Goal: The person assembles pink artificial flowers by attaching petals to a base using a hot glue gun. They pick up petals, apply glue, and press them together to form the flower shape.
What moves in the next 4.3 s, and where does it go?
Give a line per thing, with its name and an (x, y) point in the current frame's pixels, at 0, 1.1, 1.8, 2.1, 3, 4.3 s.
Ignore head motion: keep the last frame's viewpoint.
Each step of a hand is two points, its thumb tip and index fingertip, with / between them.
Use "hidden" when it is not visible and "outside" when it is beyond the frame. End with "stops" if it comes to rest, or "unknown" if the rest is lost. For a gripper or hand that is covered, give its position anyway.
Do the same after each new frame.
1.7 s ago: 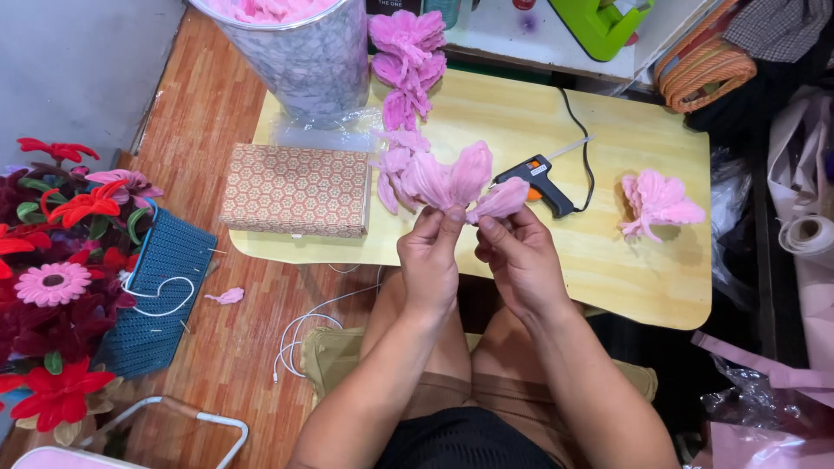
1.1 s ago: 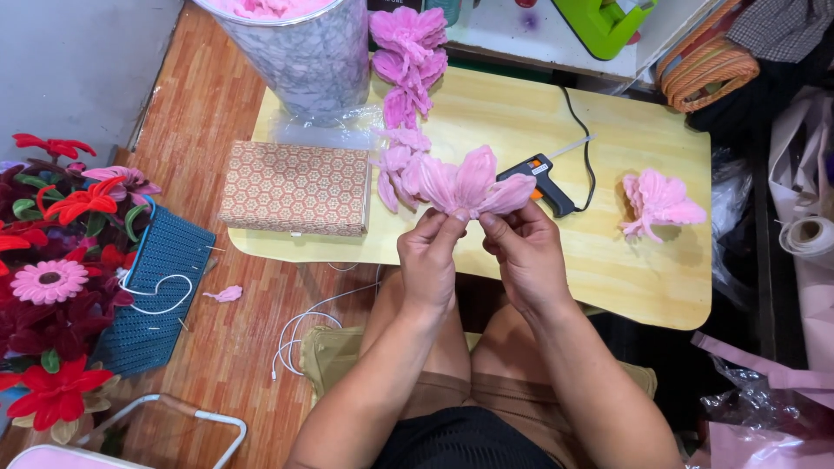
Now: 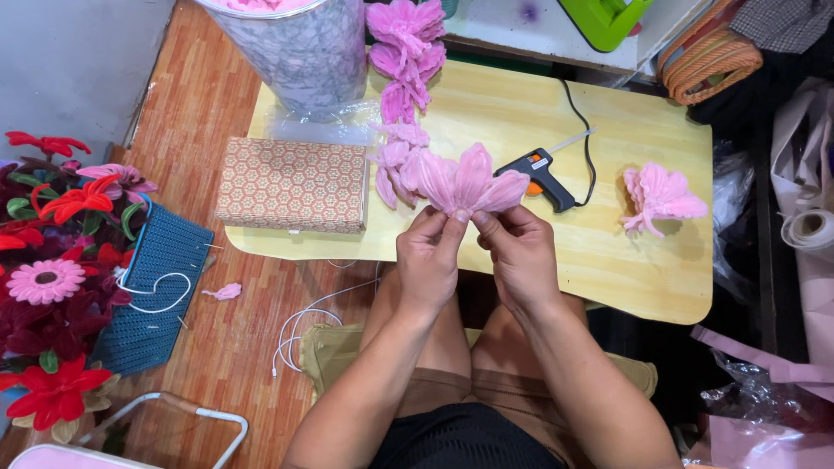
fan of joined pink petals: (464, 182) (667, 188) (670, 189) (676, 188) hidden hidden
stack of pink petal fans: (661, 197) hidden hidden (703, 185) (705, 131) (678, 140)
left hand: (461, 217)/(467, 212) (649, 214)/(646, 218) (672, 216)/(655, 212) (669, 212)/(625, 194) (687, 113)/(647, 131) (429, 182)/(426, 164)
right hand: (472, 211)/(478, 205) (667, 211)/(660, 208) (672, 209)/(664, 210) (676, 209)/(675, 221) (702, 137)/(685, 152) (469, 165)/(467, 158)

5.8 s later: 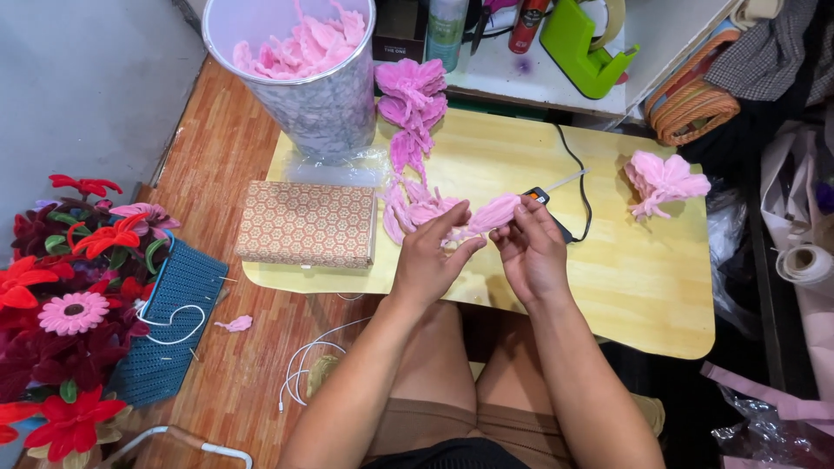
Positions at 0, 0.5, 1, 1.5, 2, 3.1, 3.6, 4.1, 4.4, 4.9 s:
black hot glue gun: (538, 202) (538, 202) (538, 202) (538, 202) (538, 202) (538, 202) (533, 209) (550, 227) (542, 231) (542, 228)
pink petal flower piece: (493, 214) (488, 219) (471, 238) (472, 242) (468, 263) (447, 228) (439, 221) (474, 223) stops
left hand: (482, 243)/(470, 205) (478, 246)/(479, 246) (477, 237)/(474, 216) (477, 255)/(474, 217) (459, 257)/(461, 244) (466, 255)/(462, 246) (450, 246)/(446, 235) (474, 248)/(475, 248) stops
right hand: (519, 207)/(517, 201) (485, 245)/(497, 216) (473, 257)/(465, 254) (477, 265)/(474, 273) (482, 268)/(473, 280) (468, 263)/(467, 247) (545, 233)/(565, 199) (526, 248)/(552, 226) (532, 247)/(547, 229) (536, 242)/(549, 224)

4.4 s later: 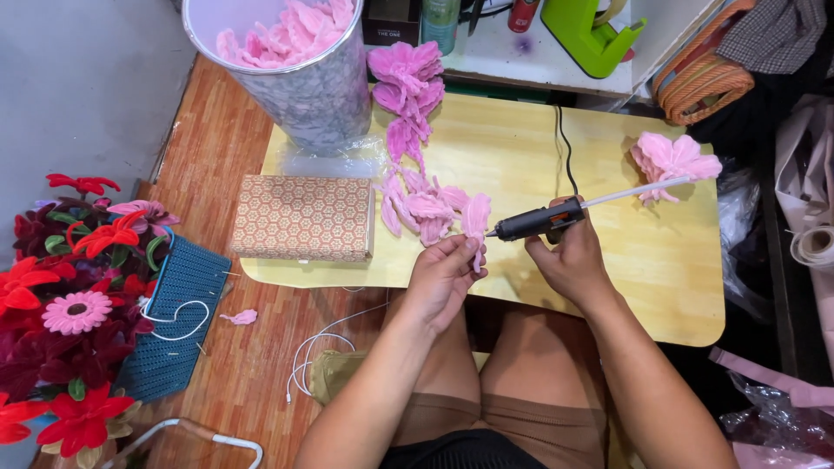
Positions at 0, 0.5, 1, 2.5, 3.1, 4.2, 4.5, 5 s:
black hot glue gun: (542, 221) (543, 218) (547, 213) (544, 196) stops
pink petal flower piece: (476, 219) (478, 218) (480, 222) (347, 206) (345, 206) (392, 178) (398, 176) (405, 178)
pink petal: hidden hidden hidden hidden hidden (466, 265) (459, 260) (448, 260)
left hand: (475, 243)/(476, 244) (475, 243)/(475, 245) (478, 245)/(479, 247) (362, 234)/(363, 229) (358, 232)/(361, 228) (409, 200)/(412, 201) (412, 203)/(413, 203) (418, 204)/(419, 205)
right hand: (532, 238)/(548, 219) (536, 233)/(550, 214) (542, 230)/(554, 212) (393, 240)/(399, 222) (392, 221)/(387, 220) (462, 279)/(461, 267) (469, 266)/(467, 249) (470, 245)/(451, 242)

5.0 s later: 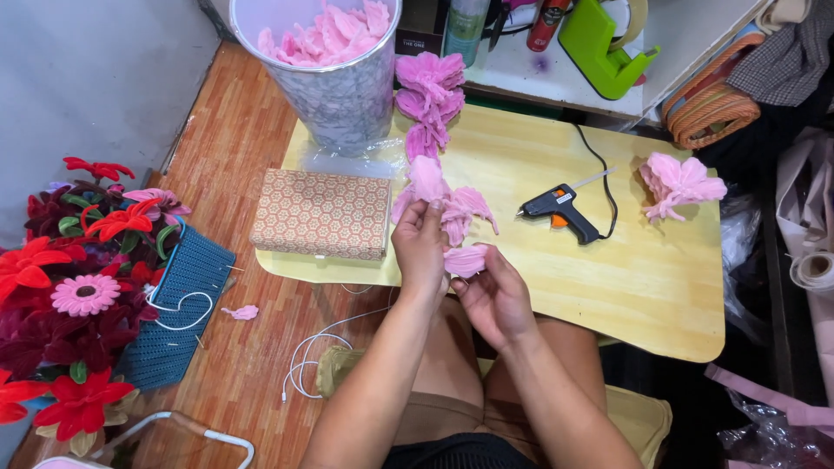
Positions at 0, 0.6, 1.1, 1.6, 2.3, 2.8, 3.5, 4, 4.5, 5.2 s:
pink petal flower piece: (426, 180) (481, 202) (487, 209) (485, 208) (471, 218) (468, 217) (448, 191) (468, 197) stops
pink petal: (464, 261) (523, 222) (521, 219) (515, 218) (508, 220) (490, 216) hidden hidden hidden hidden
left hand: (436, 205)/(437, 206) (483, 232)/(482, 224) (483, 239)/(483, 229) (477, 235)/(485, 232) (480, 248)/(481, 259) (469, 245)/(474, 250) (456, 215)/(465, 217) (477, 218)/(487, 224) stops
right hand: (488, 247)/(469, 243) (518, 222)/(523, 214) (515, 216)/(517, 210) (509, 215)/(511, 209) (495, 221)/(502, 216) (511, 222)/(525, 201) (572, 226)/(584, 205) (536, 230)/(553, 215) (543, 224)/(556, 211) (546, 222)/(559, 210)

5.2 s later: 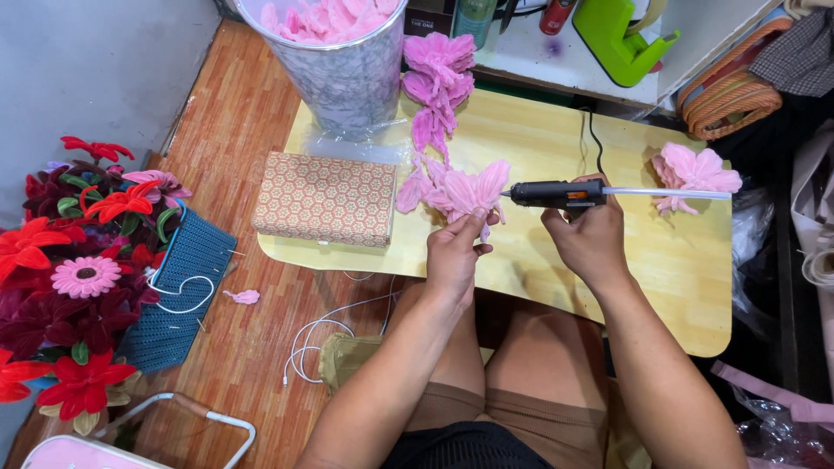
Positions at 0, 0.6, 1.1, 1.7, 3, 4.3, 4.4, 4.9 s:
pink petal flower piece: (476, 188) (380, 173) (367, 184) (381, 188) (476, 150) (457, 164) (453, 164) (448, 169)
pink petal: hidden hidden (463, 218) (462, 195) (524, 215) (490, 240) (490, 237) (487, 254)
left hand: (485, 211)/(493, 212) (390, 202)/(403, 202) (379, 211)/(390, 209) (391, 214)/(402, 217) (486, 175)/(495, 199) (465, 194)/(470, 205) (461, 191)/(470, 197) (453, 197)/(459, 199)
right hand: (555, 213)/(568, 201) (560, 223)/(593, 196) (463, 228)/(458, 211) (473, 222)/(461, 207) (534, 222)/(540, 207) (474, 247)/(483, 237) (474, 243)/(485, 233) (471, 261)/(480, 233)

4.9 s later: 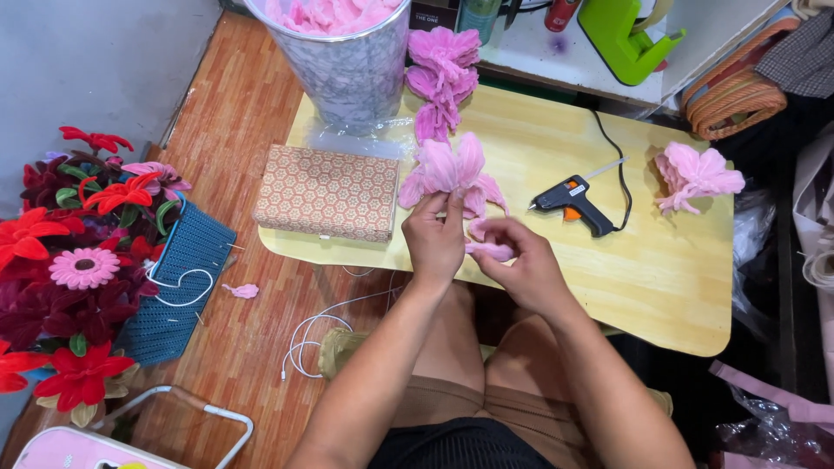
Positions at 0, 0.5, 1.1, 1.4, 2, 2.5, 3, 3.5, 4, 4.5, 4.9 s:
pink petal flower piece: (452, 164) (463, 168) (475, 168) (482, 173) (496, 179) (501, 184) (500, 181) (507, 192) (461, 149) (466, 155) (448, 159)
pink petal: (490, 250) (488, 248) (480, 263) (481, 268) (481, 278) (481, 280) (480, 283) (480, 292) (472, 248) (476, 246) (489, 229)
left hand: (456, 192)/(462, 194) (465, 195)/(468, 205) (471, 197)/(472, 206) (474, 201)/(474, 201) (479, 205)/(485, 197) (485, 211)/(488, 199) (481, 208)/(484, 197) (494, 216)/(497, 208) (454, 181)/(457, 179) (467, 188)/(476, 195) (455, 188)/(465, 196)
right hand: (474, 257)/(483, 229) (481, 245)/(488, 241) (484, 262)/(485, 257) (479, 258)/(477, 261) (481, 264)/(483, 276) (482, 272)/(494, 278) (480, 267)/(483, 269) (486, 277)/(499, 279) (478, 253)/(474, 249) (485, 237)/(473, 239) (492, 229)/(485, 232)

